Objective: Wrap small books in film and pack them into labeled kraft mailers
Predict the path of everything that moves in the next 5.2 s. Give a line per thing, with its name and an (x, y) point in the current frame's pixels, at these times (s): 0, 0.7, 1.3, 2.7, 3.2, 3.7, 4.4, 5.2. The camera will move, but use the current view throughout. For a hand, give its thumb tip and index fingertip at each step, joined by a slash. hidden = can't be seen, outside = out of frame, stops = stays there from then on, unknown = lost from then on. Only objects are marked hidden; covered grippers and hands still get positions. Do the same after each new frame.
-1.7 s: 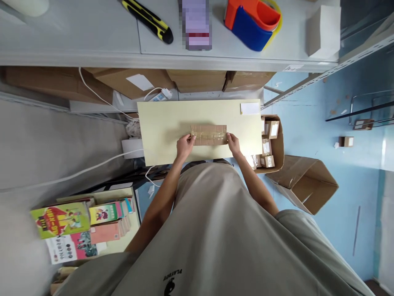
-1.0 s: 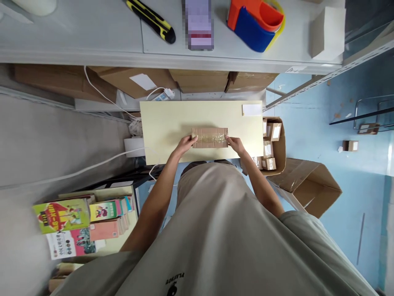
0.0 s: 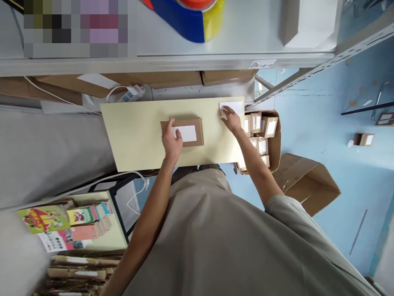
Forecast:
white adhesive label: (231, 109) (231, 109) (230, 106) (212, 106) (209, 108) (210, 106) (182, 136) (100, 159)
left hand: (177, 130)/(174, 118) (203, 127)/(201, 117) (204, 130)/(206, 119) (203, 100)/(201, 103) (200, 101)/(200, 106) (199, 99)/(197, 104) (167, 143)/(173, 144) (100, 171)/(113, 167)
right hand: (219, 117)/(219, 112) (221, 114)/(218, 114) (222, 107)/(220, 109) (218, 98)/(219, 112) (217, 100)/(218, 110) unknown

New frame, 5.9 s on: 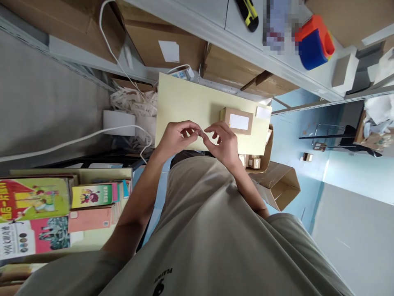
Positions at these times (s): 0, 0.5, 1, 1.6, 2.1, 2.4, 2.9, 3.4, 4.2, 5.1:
white adhesive label: (203, 132) (195, 129) (210, 128) (227, 119) (242, 116) (249, 120) (247, 128) (239, 120) (235, 121) (235, 121)
label backing paper: hidden (193, 127) (77, 66) hidden hidden hidden hidden hidden hidden hidden
left hand: (201, 132)/(199, 133) (189, 130)/(190, 131) (104, 79)/(46, 50) (225, 120)/(215, 117) (235, 114)/(226, 116) (243, 114)/(233, 119) (238, 126)/(232, 129) (228, 117)/(227, 117) (223, 119)/(223, 120) (223, 119)/(224, 121)
right hand: (200, 132)/(203, 134) (200, 135)/(200, 138) (217, 133)/(217, 136) (228, 125)/(227, 127) (243, 125)/(241, 125) (258, 122)/(253, 126) (259, 128)/(255, 132) (246, 119)/(246, 123) (243, 120)/(243, 124) (243, 119)/(243, 124)

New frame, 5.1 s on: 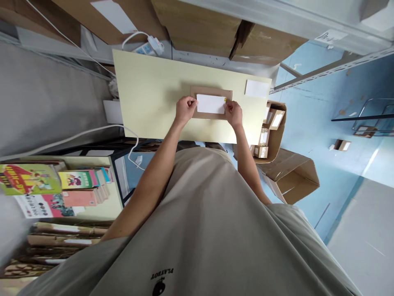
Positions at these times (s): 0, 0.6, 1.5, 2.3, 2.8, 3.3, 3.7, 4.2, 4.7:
left hand: (195, 102)/(196, 104) (196, 102)/(196, 104) (197, 102)/(196, 104) (210, 107)/(215, 94) (205, 112)/(208, 99) (205, 113)/(209, 100) (206, 113)/(209, 101) (199, 122)/(205, 109) (191, 127)/(187, 106)
right hand: (222, 101)/(224, 107) (223, 102)/(223, 107) (223, 102)/(223, 106) (213, 108)/(210, 95) (208, 115)/(207, 100) (208, 116)/(208, 101) (209, 116)/(208, 102) (210, 114)/(214, 102) (224, 126)/(227, 121)

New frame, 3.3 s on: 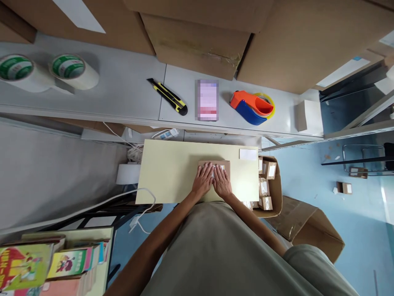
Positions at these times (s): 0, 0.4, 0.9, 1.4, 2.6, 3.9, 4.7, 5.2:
small brown cardboard box: (214, 171) (214, 171) (214, 171) (214, 171) (278, 199) (278, 189) hidden hidden
white adhesive label: (214, 170) (214, 170) (214, 170) (214, 170) (278, 192) (278, 189) hidden hidden
left hand: (211, 177)/(214, 166) (211, 177)/(214, 167) (206, 186)/(211, 174) (199, 190)/(196, 172) (263, 206)/(258, 199) (270, 192)/(267, 184) (203, 232)/(198, 218) outside
right hand: (214, 179)/(213, 167) (214, 179)/(213, 168) (215, 178)/(218, 167) (228, 188)/(229, 181) (290, 209)/(286, 201) (282, 204)/(276, 203) (216, 228)/(213, 216) outside

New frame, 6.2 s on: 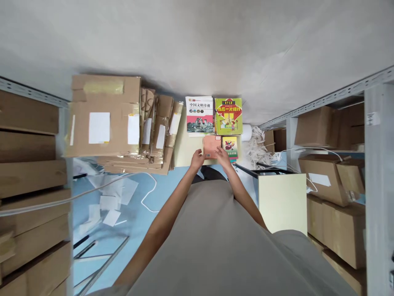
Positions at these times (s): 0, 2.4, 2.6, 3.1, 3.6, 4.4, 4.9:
small salmon-pink book: (212, 146) (212, 146) (212, 146) (211, 146) (209, 154) (246, 210) (291, 238)
left hand: (207, 153)/(203, 149) (193, 134)/(191, 127) (196, 141)/(194, 133) (206, 156)/(206, 154) (206, 158)/(200, 159) (240, 206)/(237, 202) (279, 231)/(274, 216)
right hand: (211, 148)/(213, 146) (211, 150)/(213, 141) (210, 150)/(213, 141) (210, 158)/(212, 148) (209, 162)/(210, 153) (249, 217)/(254, 205) (293, 248)/(287, 233)

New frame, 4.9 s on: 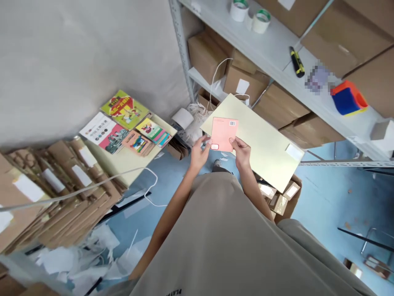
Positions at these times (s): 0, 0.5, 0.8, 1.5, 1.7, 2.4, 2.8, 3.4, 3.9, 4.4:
small salmon-pink book: (224, 135) (250, 126) (249, 125) (245, 122) (243, 123) (250, 116) (246, 125) (247, 128) (249, 125) (250, 127)
left hand: (213, 140)/(209, 136) (247, 130)/(241, 130) (248, 129)/(242, 132) (241, 121)/(237, 123) (238, 122)/(236, 130) (256, 126)/(251, 125) (243, 126)/(238, 127) (243, 124)/(237, 128) (244, 122)/(240, 122) (255, 124)/(247, 131)
right hand: (230, 139)/(228, 136) (259, 128)/(255, 128) (257, 126)/(253, 127) (253, 120)/(249, 121) (251, 121)/(247, 123) (254, 119)/(248, 123) (260, 122)/(252, 127) (257, 125)/(257, 130) (263, 123)/(257, 121) (261, 123)/(256, 135)

